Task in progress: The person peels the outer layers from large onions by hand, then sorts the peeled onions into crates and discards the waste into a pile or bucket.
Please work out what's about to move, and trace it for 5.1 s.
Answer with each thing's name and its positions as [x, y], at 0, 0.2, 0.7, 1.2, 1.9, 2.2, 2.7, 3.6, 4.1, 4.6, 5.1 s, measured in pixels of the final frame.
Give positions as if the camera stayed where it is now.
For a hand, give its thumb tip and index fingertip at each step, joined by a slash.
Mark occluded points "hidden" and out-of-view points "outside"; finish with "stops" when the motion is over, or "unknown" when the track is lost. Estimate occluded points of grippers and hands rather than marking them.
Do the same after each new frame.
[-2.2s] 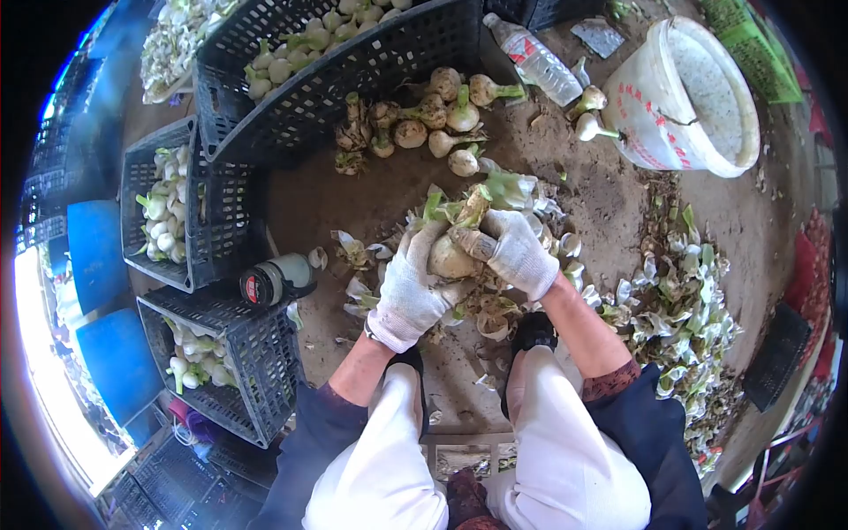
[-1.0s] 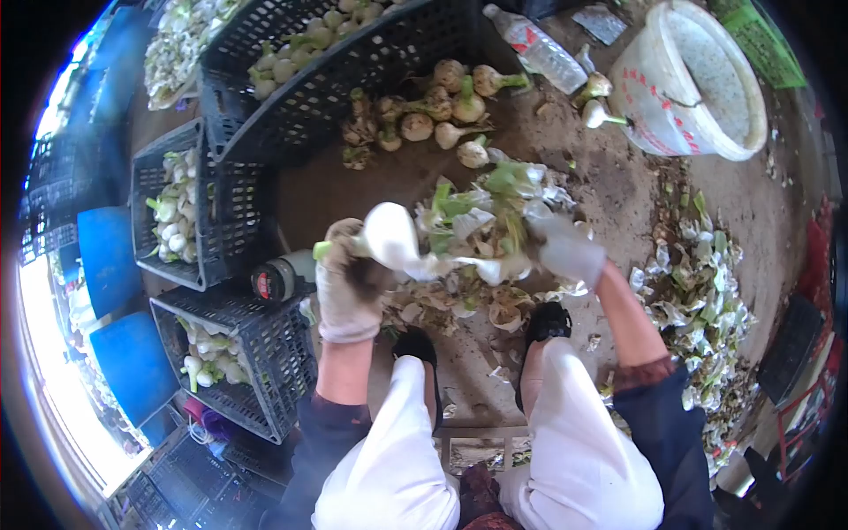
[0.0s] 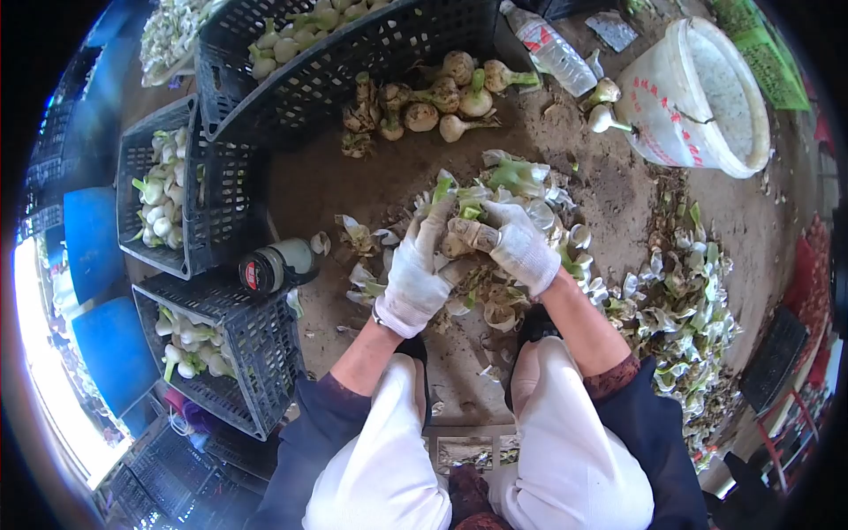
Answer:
small onion with short stalk: [454, 240] [448, 240] [438, 247] [476, 250] [466, 256] [383, 217] [128, 195] [128, 195] hidden hidden hidden
small yellowish onion: [606, 90] [606, 90] [606, 90] [606, 90] [606, 90] [606, 90] [606, 90] [606, 103] [483, 225] [461, 243] [410, 217]
left hand: [466, 261]/[442, 196] [468, 264]/[442, 198] [414, 207]/[429, 206] [463, 271]/[459, 229] [448, 281]/[455, 268] [354, 235]/[355, 224] [196, 213]/[213, 196] [137, 197]/[117, 197] [498, 255]/[474, 192] [434, 199]/[444, 192] [371, 213]/[376, 205]
right hand: [461, 229]/[454, 214] [465, 232]/[452, 219] [476, 264]/[469, 246] [500, 253]/[494, 238] [497, 258]/[492, 246] [515, 259]/[504, 249] [606, 148]/[614, 133] [606, 121]/[606, 107] [497, 206]/[490, 206] [498, 252]/[481, 238] [524, 221]/[514, 215]

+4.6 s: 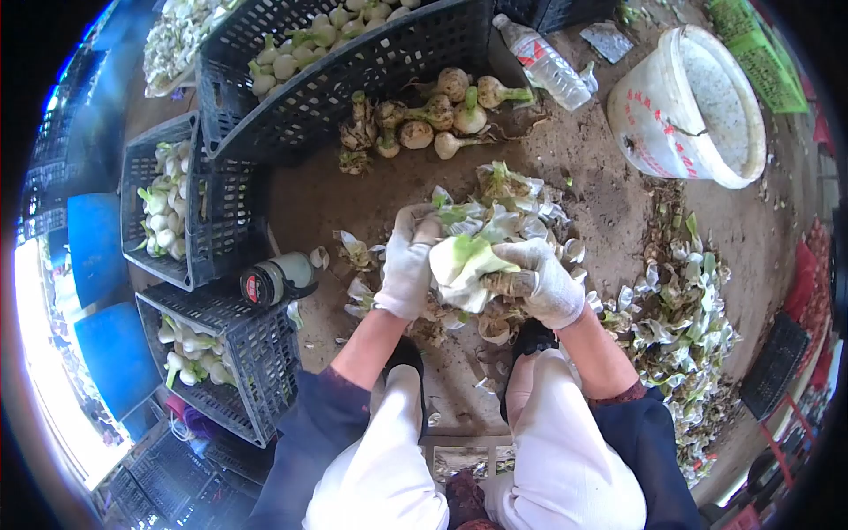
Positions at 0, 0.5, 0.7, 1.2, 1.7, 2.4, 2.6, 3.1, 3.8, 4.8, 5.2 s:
small yellowish onion: [452, 261] [403, 237] [234, 214] [158, 208] hidden hidden hidden hidden hidden hidden hidden
pale onion with thin stalk: [447, 146] [447, 146] [447, 146] [419, 191] [434, 243] [424, 258] [397, 270] [164, 216] hidden hidden hidden
greenish-white onion with green stalk: [469, 118] [469, 118] [469, 118] [469, 118] [469, 118] [469, 118] [469, 118] [480, 119] [429, 239] [181, 306] [195, 361]
tan onion with thick green stalk: [489, 91] [489, 91] [489, 91] [489, 91] [489, 91] [489, 91] [489, 91] [489, 91] [489, 91] [489, 91] [476, 104]
left hand: [426, 219]/[437, 211] [364, 234]/[369, 225] [212, 240]/[231, 217] [416, 223]/[404, 198] [449, 268]/[430, 209] [370, 245]/[411, 233] [380, 242]/[394, 238] [336, 212]/[347, 187] [427, 247]/[424, 211] [163, 322]/[164, 316] [380, 245]/[373, 205]
right hand: [486, 272]/[470, 257] [514, 239]/[505, 233] [499, 298]/[480, 275] [444, 200]/[432, 176] [446, 232]/[442, 231] [452, 261]/[430, 251] [445, 274]/[431, 261] [473, 114]/[477, 104] [451, 219]/[445, 209] [515, 223]/[511, 194] [494, 111]/[487, 101]

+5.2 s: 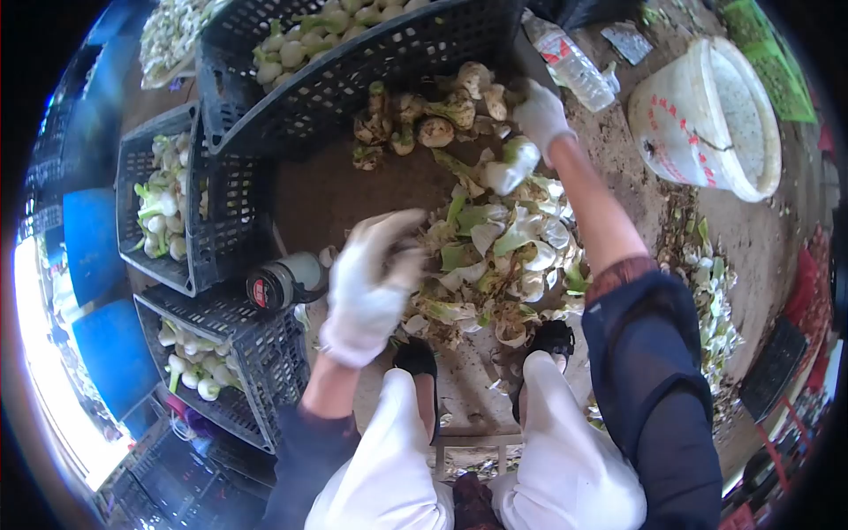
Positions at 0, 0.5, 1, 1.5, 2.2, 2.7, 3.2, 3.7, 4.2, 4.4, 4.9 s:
tan onion with thick green stalk: [500, 101] [456, 250] [434, 264] [418, 265] [160, 218] stops
round dirt-speckled onion: [436, 132] [436, 132] [436, 132] [436, 132] [431, 126] [411, 244] [425, 263] [424, 261] [429, 277] [433, 277] [415, 275]
left hand: [411, 255]/[402, 210] [480, 273]/[447, 202] [427, 241]/[449, 222] [370, 262]/[379, 252] [376, 271]/[376, 256] [433, 261]/[402, 212] [450, 285]/[421, 220] [381, 234]/[420, 229] [427, 248]/[422, 229] [443, 267]/[437, 259] [383, 265]/[388, 257]
right hand: [518, 109]/[511, 98] [466, 223]/[469, 202] [489, 261]/[474, 251] [506, 238]/[488, 227] [429, 142]/[428, 134] [435, 245]/[440, 206] [445, 246]/[441, 237] [457, 265]/[442, 248] [467, 293]/[449, 274] [473, 307]/[456, 297] [448, 282]/[450, 256]

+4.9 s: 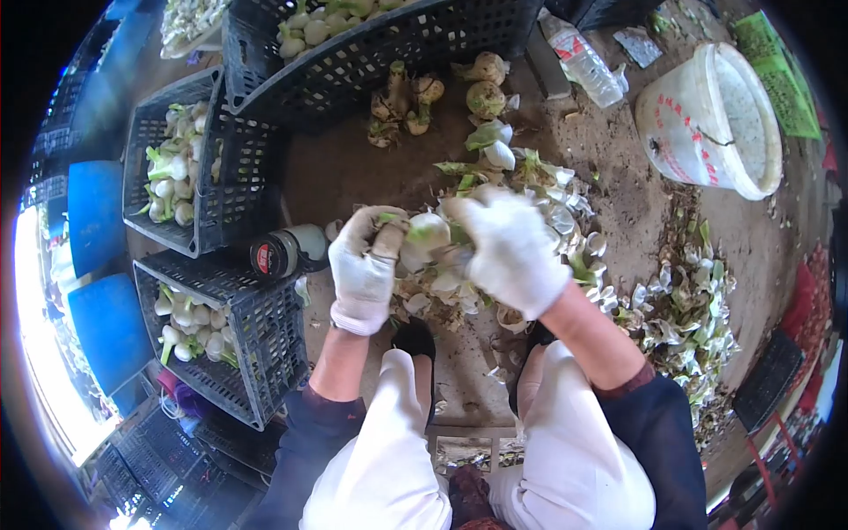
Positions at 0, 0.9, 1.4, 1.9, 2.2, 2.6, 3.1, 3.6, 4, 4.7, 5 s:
round dirt-speckled onion: [427, 235] [403, 232] hidden hidden hidden hidden hidden hidden hidden hidden hidden
dirty onion with long green stalk: [485, 99] [485, 99] [483, 92] [432, 206] [446, 211] [435, 224] [453, 276] [464, 218] [447, 235] [334, 246] [179, 347]
left hand: [395, 224]/[401, 218] [367, 261]/[360, 238] [300, 254]/[284, 216] [466, 246]/[422, 178] [478, 252]/[431, 182] [396, 196]/[443, 206] [427, 187]/[441, 199] [456, 235]/[446, 212] [441, 262]/[433, 242] [292, 261]/[324, 233] [162, 360]/[161, 347]
right hand: [459, 245]/[462, 218] [553, 184]/[547, 170] [492, 112]/[483, 90] [452, 188]/[454, 188] [464, 193]/[465, 194] [475, 234]/[470, 217] [490, 270]/[471, 256] [504, 231]/[490, 214] [489, 246]/[495, 215] [532, 229]/[510, 219] [533, 123]/[529, 113]

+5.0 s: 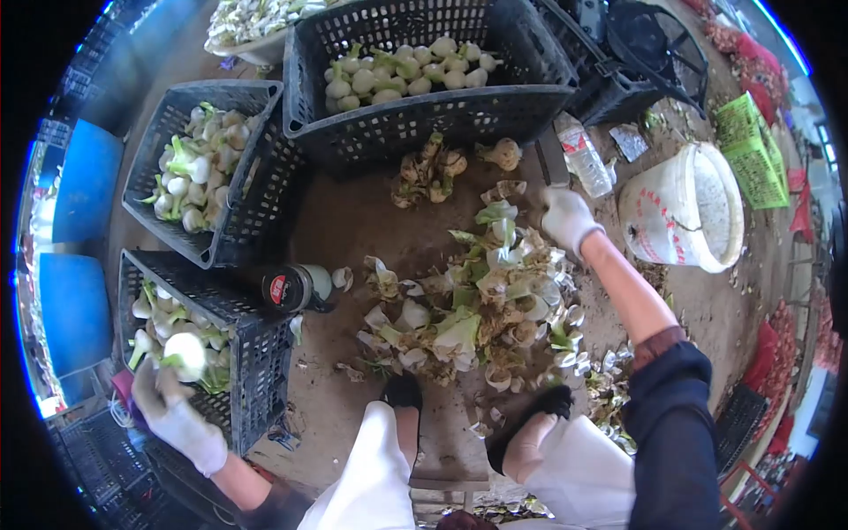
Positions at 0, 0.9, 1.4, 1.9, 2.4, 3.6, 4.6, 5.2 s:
large brown-skinned onion: [505, 154] [485, 197] [430, 302] [403, 331] [405, 343] [422, 332] [311, 347] [204, 373]
brown onion with roots: [452, 163] [452, 163] [452, 163] [452, 163] [452, 163] [452, 163] [452, 163] [460, 228]
left hand: [164, 366]/[162, 350] [433, 311]/[427, 282] [442, 331]/[407, 282] [370, 327]/[406, 316] [380, 332]/[385, 311] [397, 333]/[401, 316] [271, 345]/[274, 336] [396, 334]/[390, 298]
right hand: [543, 209]/[539, 199] [476, 197]/[491, 174] [439, 291]/[438, 282] [448, 343]/[442, 333] [444, 349]/[428, 344] [444, 334]/[449, 318] [494, 319]/[490, 310] [472, 207]/[470, 193]

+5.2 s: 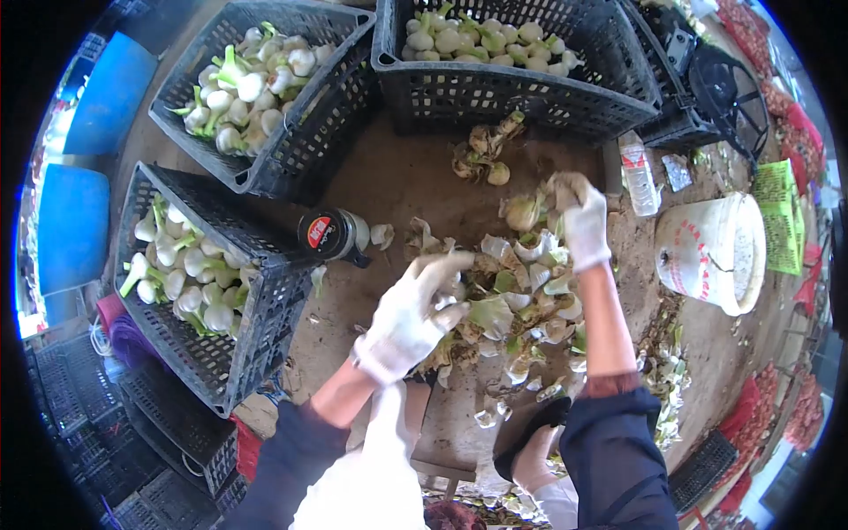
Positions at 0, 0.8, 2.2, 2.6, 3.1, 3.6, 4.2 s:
brown onion with roots: [522, 212] [474, 291] [430, 297] [138, 327] hidden hidden hidden
small tan onion: [498, 174] [498, 174] [498, 174] [498, 174] [478, 277] [459, 276] [456, 283]
left hand: [461, 307]/[462, 267] [484, 320]/[468, 257] [400, 311]/[401, 299] [268, 341]/[303, 264] [461, 310]/[458, 257] [442, 296]/[446, 269] [431, 288]/[435, 260]
right hand: [548, 194]/[548, 180] [491, 280]/[485, 275] [558, 272]/[557, 259] [543, 196]/[543, 175] [488, 264]/[478, 252] [467, 289]/[457, 279] [482, 295]/[474, 280]

